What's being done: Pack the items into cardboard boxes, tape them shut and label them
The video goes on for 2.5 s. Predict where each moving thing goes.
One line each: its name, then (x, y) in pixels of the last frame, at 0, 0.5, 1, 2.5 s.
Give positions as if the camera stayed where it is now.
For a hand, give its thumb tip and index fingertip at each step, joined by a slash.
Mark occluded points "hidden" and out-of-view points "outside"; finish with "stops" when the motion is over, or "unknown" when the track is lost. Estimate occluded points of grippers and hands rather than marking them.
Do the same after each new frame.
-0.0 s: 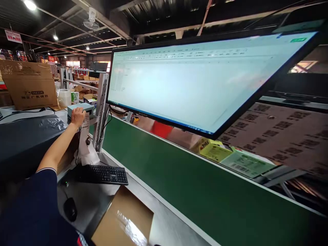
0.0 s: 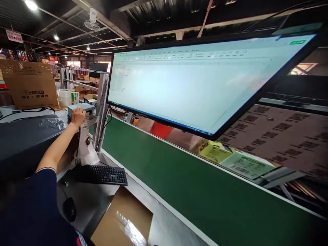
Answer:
white shipping label: (85, 123) (86, 123) (115, 144) (131, 212)
left hand: (85, 112)/(86, 115) (85, 113)/(87, 116) (109, 141)/(109, 142) (115, 214)/(117, 214)

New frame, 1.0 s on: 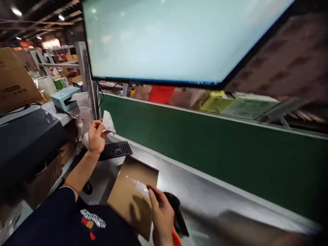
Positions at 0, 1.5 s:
white shipping label: (106, 125) (139, 179)
left hand: (101, 124)/(102, 125) (125, 185)/(126, 184)
right hand: (145, 182)/(142, 181) (146, 180)/(156, 178)

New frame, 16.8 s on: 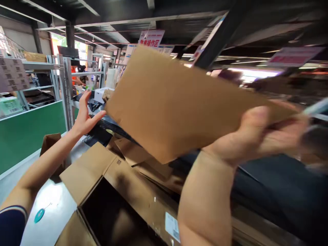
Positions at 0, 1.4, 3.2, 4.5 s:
small folding cardboard box: (177, 106) outside hidden outside
left hand: (104, 111)/(93, 93) outside unknown
right hand: (234, 113)/(234, 107) outside outside outside

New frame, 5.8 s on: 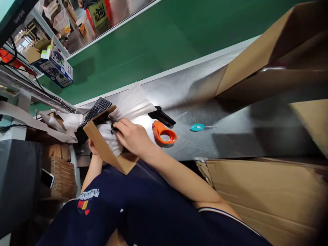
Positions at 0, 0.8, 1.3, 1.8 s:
item wrapped in white foam: (114, 133) (118, 129) (106, 132) hidden
small folding cardboard box: (109, 142) (105, 138) (103, 136) (101, 133)
right hand: (118, 132)/(113, 129) (124, 138)/(136, 131) (128, 149)/(123, 142) (109, 138)/(101, 129)

